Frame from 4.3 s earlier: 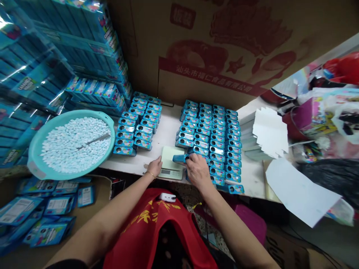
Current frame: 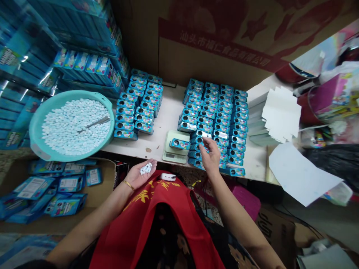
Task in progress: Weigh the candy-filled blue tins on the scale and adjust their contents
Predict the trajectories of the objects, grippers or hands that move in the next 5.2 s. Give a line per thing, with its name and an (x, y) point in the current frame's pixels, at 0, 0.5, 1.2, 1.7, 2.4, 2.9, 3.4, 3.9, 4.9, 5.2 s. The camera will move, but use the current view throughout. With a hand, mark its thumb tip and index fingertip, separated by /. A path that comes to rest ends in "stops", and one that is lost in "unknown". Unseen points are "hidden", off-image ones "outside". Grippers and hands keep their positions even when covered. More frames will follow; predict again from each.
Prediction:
blue candy tin: (180, 144) (180, 144) (178, 144) (142, 134) stops
blue candy tin: (187, 127) (187, 127) (187, 127) (187, 127) (185, 130) (183, 135) (177, 143) stops
handful of white candies: (146, 169) (145, 169) (140, 171) (136, 168) (142, 168) (152, 162) (145, 161) (141, 169) (144, 167) (145, 165)
left hand: (148, 163)/(151, 160) (147, 164)/(151, 159) (142, 165)/(146, 160) (137, 162)/(140, 157) (144, 162)/(147, 158) (155, 158)/(158, 155) (147, 156)/(149, 152) (143, 163)/(147, 159) (146, 162)/(150, 157) (147, 160)/(150, 156)
right hand: (201, 145)/(203, 138) (186, 150)/(189, 138) (181, 150)/(181, 139) (146, 140)/(143, 132) (188, 136)/(185, 137) (189, 139)/(186, 141) (179, 148)/(177, 149) (197, 147)/(193, 145) (186, 145)/(183, 143) (183, 145)/(181, 143)

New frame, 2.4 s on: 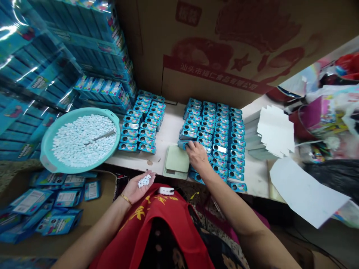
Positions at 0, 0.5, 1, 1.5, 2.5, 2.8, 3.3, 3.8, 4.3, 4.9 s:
blue candy tin: (186, 144) (184, 149) (179, 157) stops
handful of white candies: (144, 181) (153, 175) (147, 174) (143, 182) (147, 180) (148, 178) (156, 173) (145, 177) (146, 177) (148, 176)
left hand: (146, 175)/(150, 171) (157, 171)/(160, 168) (149, 169)/(152, 165) (145, 176)/(149, 172) (148, 175)/(152, 170) (149, 173)/(153, 169) (157, 164)/(160, 164) (147, 170)/(149, 169) (148, 171)/(150, 170) (150, 169)/(152, 169)
right hand: (189, 150)/(186, 151) (190, 153)/(187, 154) (181, 161)/(179, 162) (198, 161)/(194, 158) (187, 159)/(184, 156) (184, 158)/(182, 157) (183, 158)/(182, 151) (188, 162)/(187, 150) (187, 162)/(186, 149) (186, 161)/(183, 153)

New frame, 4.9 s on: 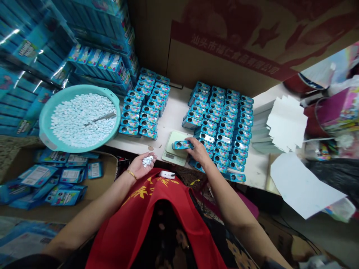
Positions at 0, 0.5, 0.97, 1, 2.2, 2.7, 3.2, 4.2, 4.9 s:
blue candy tin: (182, 145) (179, 146) (170, 150) (170, 150) (184, 144) (184, 144) (182, 144) (145, 140) (145, 140)
blue candy tin: (192, 123) (192, 123) (192, 123) (192, 123) (192, 123) (192, 123) (192, 123) (189, 120) (181, 145)
handful of white candies: (148, 161) (149, 160) (157, 151) (157, 152) (150, 172) (148, 176) (148, 171) (141, 152) (150, 165)
left hand: (150, 154)/(152, 154) (151, 153)/(154, 153) (159, 143)/(161, 144) (159, 144)/(161, 144) (154, 164)/(155, 164) (153, 167)/(154, 167) (150, 164)/(153, 162) (143, 146)/(143, 145) (153, 158)/(156, 156)
right hand: (188, 148)/(184, 140) (183, 151)/(181, 142) (177, 157)/(173, 145) (177, 157)/(173, 144) (155, 174)/(153, 172) (155, 174)/(153, 174) (185, 149)/(185, 140) (190, 123)/(189, 123) (166, 161)/(164, 158)

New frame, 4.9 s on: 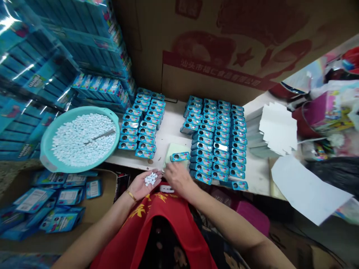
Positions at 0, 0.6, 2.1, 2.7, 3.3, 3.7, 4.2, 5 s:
blue candy tin: (180, 157) (180, 157) (173, 154) (179, 157) (183, 158) stops
handful of white candies: (150, 179) (147, 189) hidden (159, 163) (153, 182) (150, 185) (153, 185) (168, 174)
left hand: (153, 172)/(156, 170) (152, 179)/(154, 180) unknown
right hand: (166, 174)/(164, 171) (152, 190)/(152, 191) (162, 171)/(156, 168) (183, 161)/(181, 153) (180, 181)/(174, 174) (181, 187)/(177, 185) (179, 174)/(175, 168) (173, 171)/(168, 169)

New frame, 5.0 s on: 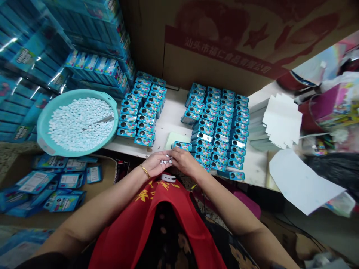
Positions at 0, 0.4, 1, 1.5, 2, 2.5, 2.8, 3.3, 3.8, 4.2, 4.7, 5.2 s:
blue candy tin: (182, 146) (182, 146) (182, 146) (181, 146) (173, 150) (178, 144) (174, 118) (171, 88) stops
blue candy tin: (190, 117) (190, 117) (190, 117) (190, 117) (190, 117) (190, 117) (190, 117) (190, 117) (188, 117) (175, 142) (178, 144) (178, 144)
handful of white candies: (166, 161) (162, 155) (136, 169) (135, 170) (154, 159) (155, 153) (141, 160) (127, 171) (137, 167) (148, 162) (144, 176) (147, 176)
left hand: (170, 160)/(178, 150) (166, 155)/(170, 147) (140, 166)/(142, 156) (139, 166)/(141, 158) (157, 151)/(160, 151) (158, 147)/(162, 147) (144, 153)/(147, 151) (130, 165)/(132, 161) (140, 161)/(143, 158) (150, 157)/(153, 155) (148, 163)/(152, 164) (150, 165)/(154, 166)
right hand: (171, 158)/(167, 157) (180, 146)/(176, 145) (197, 145)/(193, 143) (185, 151)/(184, 140) (178, 156)/(175, 144) (180, 151)/(178, 141) (178, 122)/(178, 113) (180, 91)/(177, 84) (188, 119)/(188, 121) (177, 147)/(176, 149) (150, 175)/(148, 174) (153, 172)/(150, 171)

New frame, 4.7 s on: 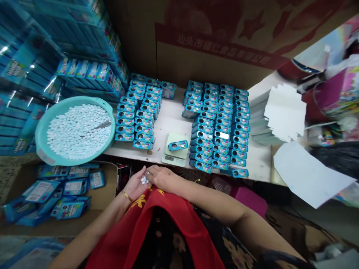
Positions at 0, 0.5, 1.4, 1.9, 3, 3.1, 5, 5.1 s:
handful of white candies: (145, 180) (147, 180) (150, 172) (147, 179) (160, 153) (160, 153) hidden hidden
left hand: (148, 167)/(152, 168) (150, 168)/(154, 169) (152, 161)/(159, 159) (151, 166)/(160, 164) (166, 146)/(168, 140) (166, 145)/(167, 139) (74, 134)/(80, 138) (68, 137)/(73, 139)
right hand: (151, 179)/(148, 178) (153, 176)/(151, 175) (173, 150)/(168, 147) unknown

